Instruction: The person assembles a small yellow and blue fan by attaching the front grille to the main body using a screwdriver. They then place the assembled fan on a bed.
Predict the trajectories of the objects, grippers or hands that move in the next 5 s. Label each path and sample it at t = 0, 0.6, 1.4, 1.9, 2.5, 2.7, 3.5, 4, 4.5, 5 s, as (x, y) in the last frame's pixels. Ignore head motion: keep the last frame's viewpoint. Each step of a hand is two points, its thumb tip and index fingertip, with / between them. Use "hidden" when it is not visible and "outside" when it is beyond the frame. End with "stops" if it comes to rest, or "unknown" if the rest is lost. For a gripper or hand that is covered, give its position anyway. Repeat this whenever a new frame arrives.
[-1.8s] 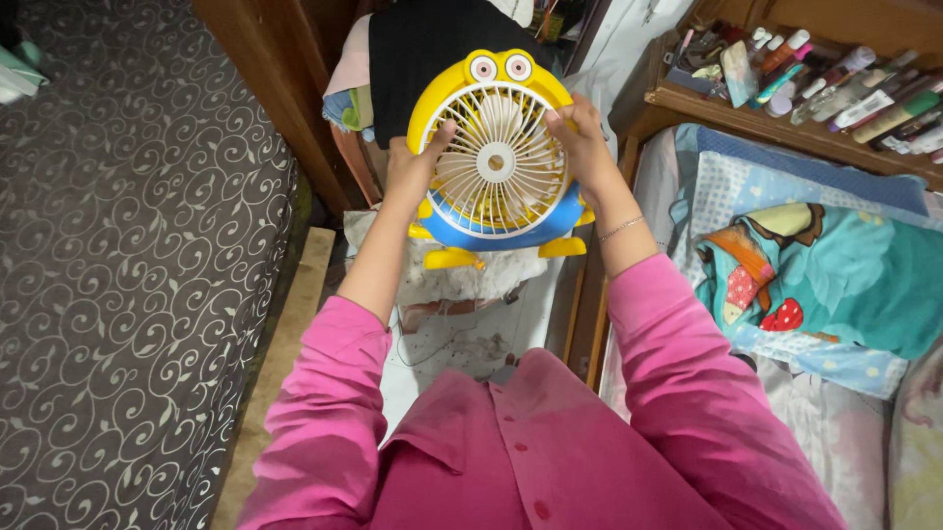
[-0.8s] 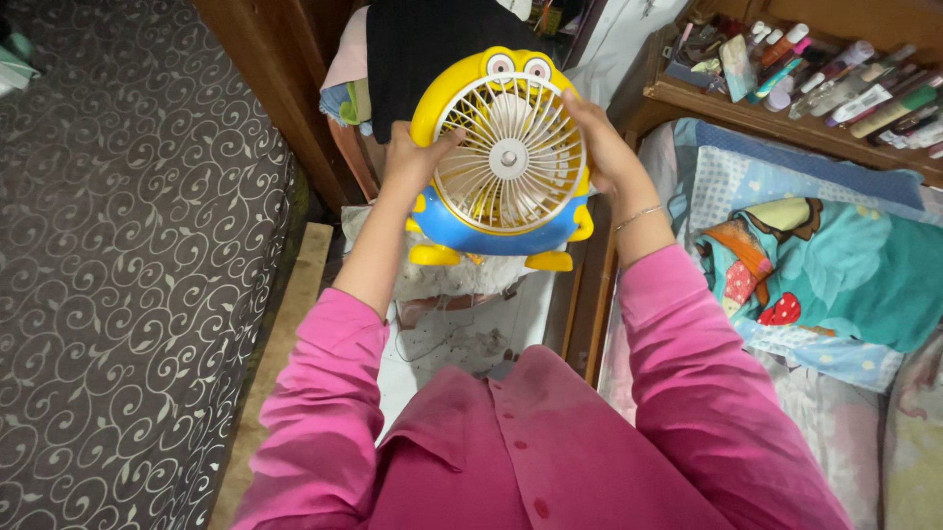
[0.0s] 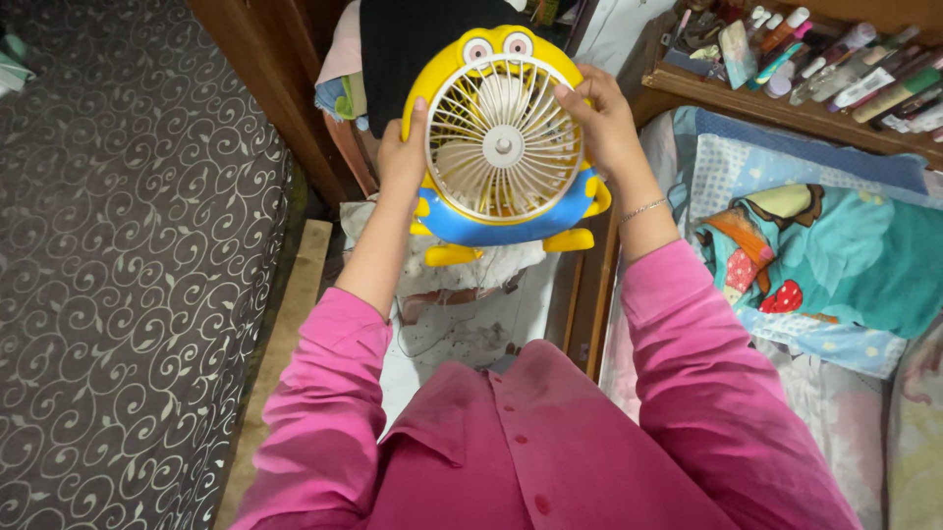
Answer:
yellow and blue cartoon fan body: (501, 140) (495, 129) (510, 139) (546, 217) (666, 375) (681, 389) (700, 371) (696, 371) stops
round white fan grille: (502, 144) (508, 144) (521, 173) (559, 229) (675, 384) (688, 397) (701, 376) (697, 377) (695, 368) (693, 366)
left hand: (419, 104)/(422, 132) (418, 102)/(413, 127) (436, 107)/(433, 138) (490, 181)/(486, 200) (625, 322)/(604, 333) (648, 339)/(622, 347) (701, 379)/(658, 334) (701, 369)/(663, 332) (696, 370)/(661, 332) (692, 371)/(660, 332)
right hand: (563, 93)/(570, 102) (564, 98)/(560, 105) (554, 112)/(566, 102) (608, 192)/(618, 194) (724, 362)/(722, 370) (736, 378)/(734, 389) (733, 366)/(748, 371) (736, 362)/(739, 372) (743, 358)/(742, 368) (722, 363)/(744, 353)

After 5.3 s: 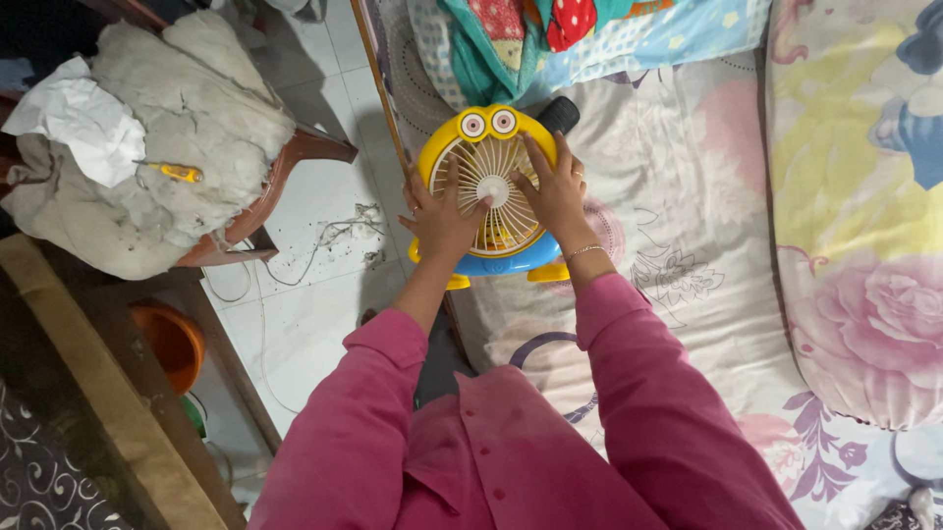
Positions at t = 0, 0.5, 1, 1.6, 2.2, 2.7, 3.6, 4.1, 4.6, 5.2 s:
yellow and blue cartoon fan body: (492, 193) (487, 189) (502, 191) (522, 197) stops
round white fan grille: (492, 193) (484, 188) (492, 193) (522, 196) (516, 201) (518, 198) stops
small white center cap: hidden hidden hidden (614, 157) (518, 198) (526, 192) stops
left hand: (492, 202)/(451, 157) (481, 201)/(437, 156) (490, 204)/(445, 158) (516, 210)/(475, 161) (517, 222)/(478, 161) stops
right hand: (512, 179)/(529, 137) (566, 203)/(563, 189) (535, 236)/(532, 228) (602, 163)/(606, 153) (518, 215)/(517, 192) (520, 199)/(541, 197) (524, 198)/(535, 191) (528, 196)/(531, 178) stops

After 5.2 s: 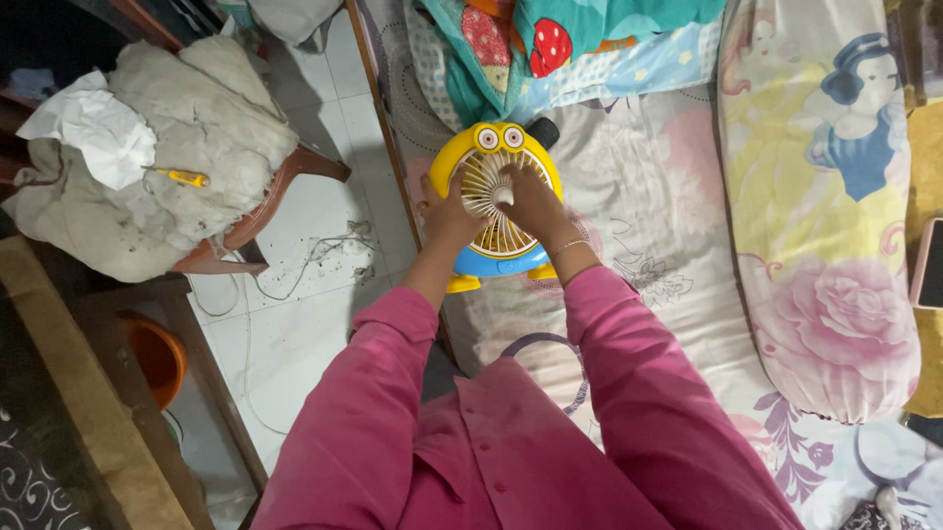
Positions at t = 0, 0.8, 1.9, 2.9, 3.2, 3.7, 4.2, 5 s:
left hand: (492, 223)/(461, 165) (487, 229)/(461, 166) (483, 226)/(454, 167) (476, 227)/(452, 163) (474, 228)/(451, 164) (473, 225)/(450, 161) (473, 225)/(448, 161) (459, 207)/(430, 154)
right hand: (499, 201)/(509, 185) (498, 206)/(509, 186) (494, 196)/(512, 194) (501, 206)/(497, 188) (501, 210)/(490, 193) (496, 205)/(492, 185) (490, 201)/(497, 180) (522, 192)/(528, 194)

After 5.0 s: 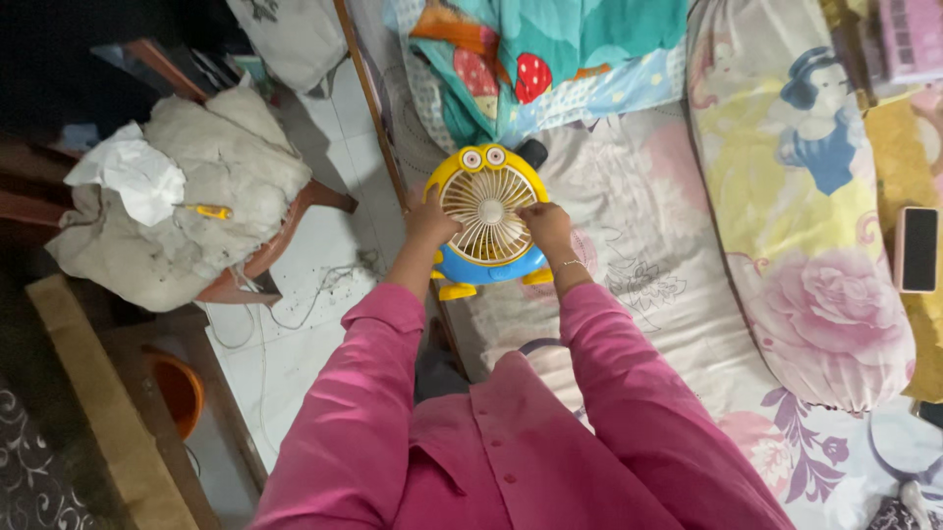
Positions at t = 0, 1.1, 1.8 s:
left hand: (462, 226)/(434, 181) (451, 182)/(424, 172) (454, 166)/(429, 153)
right hand: (519, 209)/(525, 212) (530, 194)/(528, 184) (526, 184)/(520, 183)

